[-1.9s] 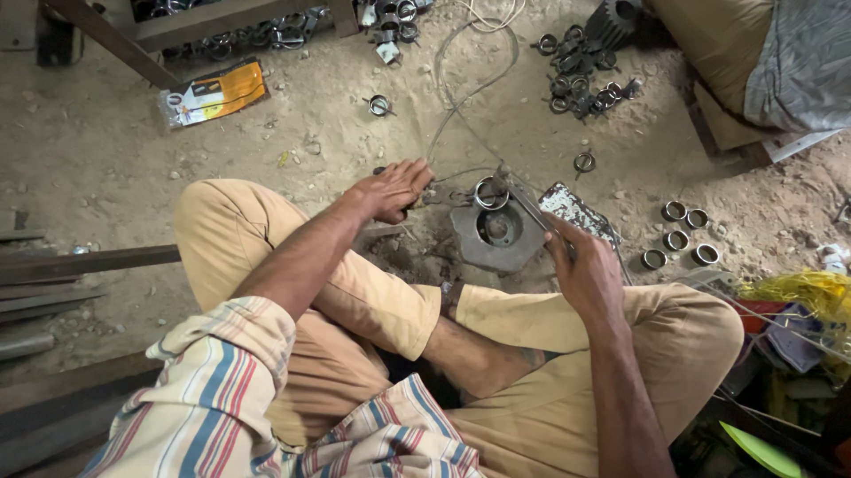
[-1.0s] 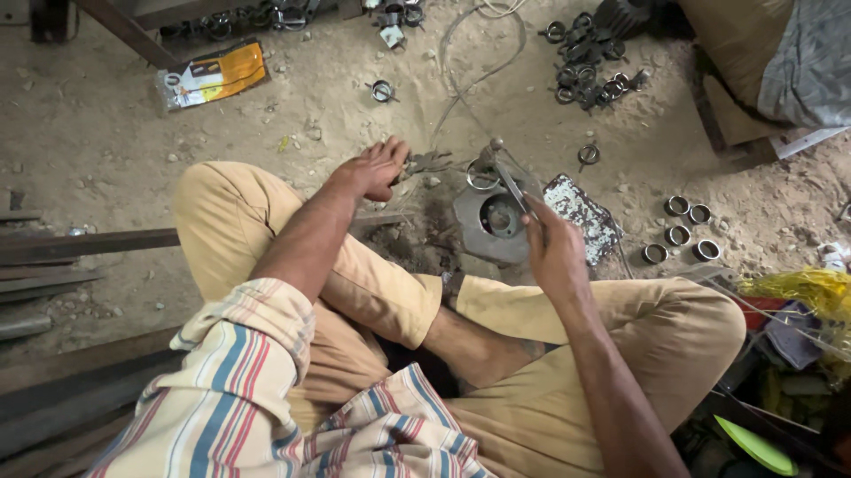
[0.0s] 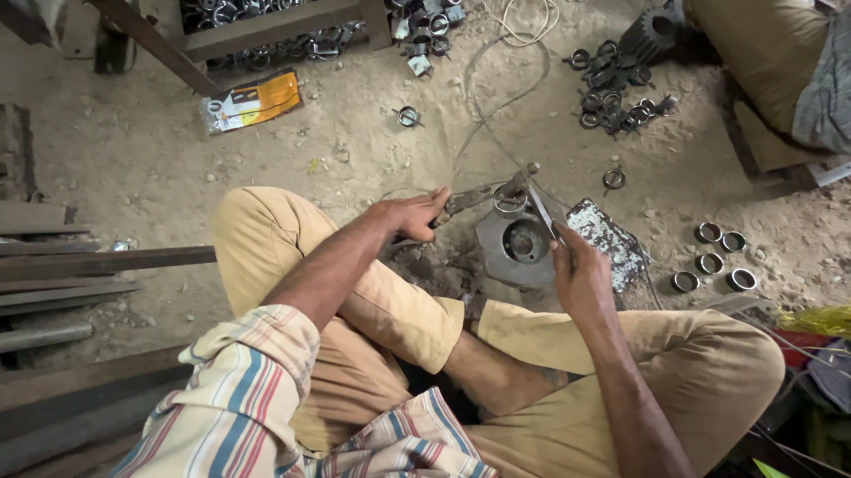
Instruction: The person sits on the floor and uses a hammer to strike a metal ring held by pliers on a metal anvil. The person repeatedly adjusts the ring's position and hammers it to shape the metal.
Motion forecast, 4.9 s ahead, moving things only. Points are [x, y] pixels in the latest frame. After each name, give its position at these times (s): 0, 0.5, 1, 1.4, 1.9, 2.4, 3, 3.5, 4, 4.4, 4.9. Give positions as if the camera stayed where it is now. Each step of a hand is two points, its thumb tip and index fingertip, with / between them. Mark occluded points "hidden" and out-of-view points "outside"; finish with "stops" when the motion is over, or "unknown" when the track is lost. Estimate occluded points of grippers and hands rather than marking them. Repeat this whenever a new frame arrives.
ball-peen hammer: [543, 214] [547, 212] [548, 211] [553, 223] [533, 241] [533, 245] [538, 244] [539, 245] [541, 244] [550, 238] [552, 236]
black-handled pliers: [444, 208] [440, 207] [425, 213] [425, 218] [431, 219] [428, 227] [428, 223] [433, 224] [432, 228] [445, 218] [454, 211]
metal ring with pin: [509, 199] [509, 199] [503, 203] [503, 209] [500, 213] [485, 220] [487, 214] [488, 217] [487, 224] [504, 226] [503, 227]
left hand: [429, 234]/[445, 186] [428, 224]/[434, 220] [416, 228]/[421, 225] [416, 232]/[428, 232] [422, 234]/[432, 234] [421, 240]/[429, 240] [417, 239]/[426, 239] [424, 240]/[418, 231] [421, 243]/[423, 237] [436, 234]/[453, 228] [445, 225]/[454, 221]
right hand: [557, 243]/[556, 224] [561, 240]/[560, 222] [563, 244]/[563, 223] [576, 259]/[571, 228] [560, 274]/[553, 244] [562, 279]/[557, 250] [563, 275]/[559, 249] [560, 273]/[556, 247] [563, 271]/[561, 250] [570, 261]/[569, 245] [571, 260]/[567, 241]

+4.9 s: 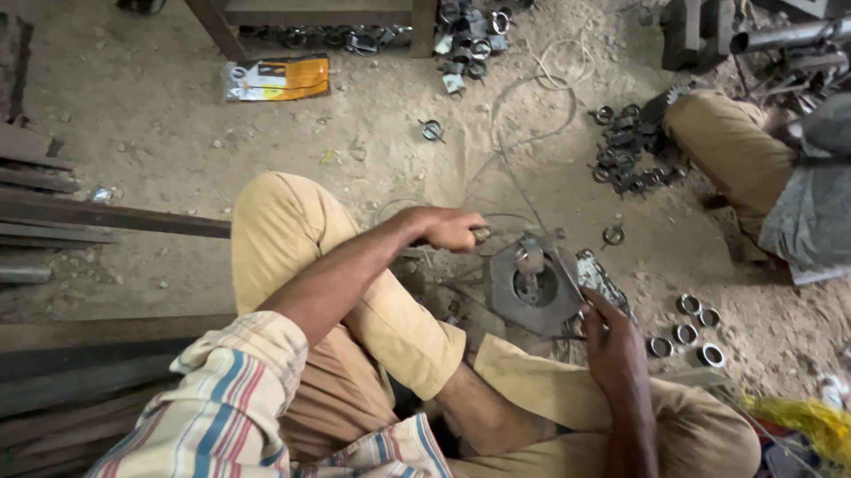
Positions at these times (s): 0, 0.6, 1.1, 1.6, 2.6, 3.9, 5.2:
left hand: [464, 246]/[472, 243] [462, 238]/[453, 243] [452, 246]/[461, 245] [463, 238]/[464, 240] stops
right hand: [588, 306]/[585, 286] [586, 308]/[590, 282] [575, 310]/[577, 284] [573, 310]/[577, 282] [574, 308]/[578, 279] [571, 309]/[577, 297] [574, 308]/[579, 303]

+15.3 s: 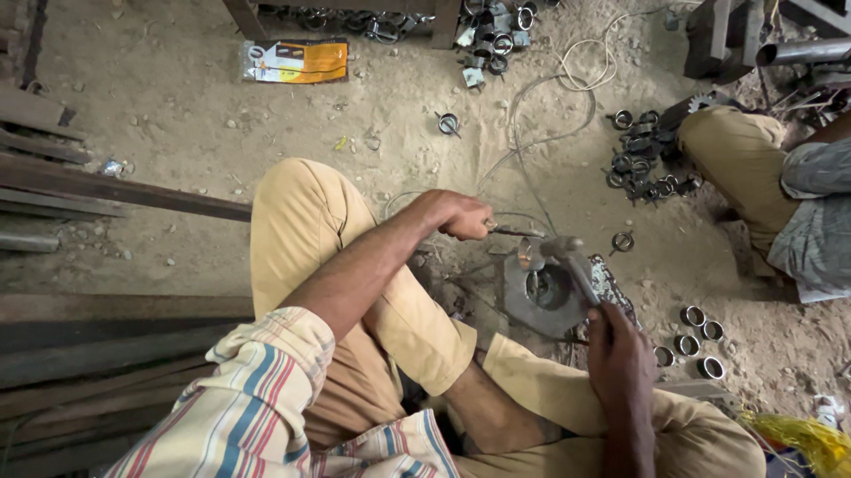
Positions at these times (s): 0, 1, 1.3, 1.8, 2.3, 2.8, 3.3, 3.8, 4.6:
ball-peen hammer: [578, 279] [656, 277] [650, 276] [622, 271] [621, 273] [626, 271] [593, 277] [574, 279] [577, 275]
black-handled pliers: [489, 226] [506, 177] [506, 168] [507, 171] [509, 156] [484, 221] [473, 227] [474, 233] [469, 236]
metal ring with pin: [531, 254] [561, 192] [550, 187] [550, 191] [554, 156] [543, 221] [526, 239] stops
left hand: [473, 232]/[465, 235] [501, 191]/[514, 166] [505, 186]/[520, 154] [507, 188]/[521, 156] [505, 175]/[514, 163] [481, 232]/[481, 233] [469, 239]/[465, 237] [469, 247]/[470, 246] [464, 249]/[469, 249]
right hand: [596, 316]/[601, 306] [652, 312]/[645, 305] [649, 309]/[649, 306] [631, 306]/[640, 301] [629, 306]/[637, 302] [634, 303]/[642, 298] [606, 312]/[614, 299] [590, 313]/[597, 300] [590, 309]/[597, 300]

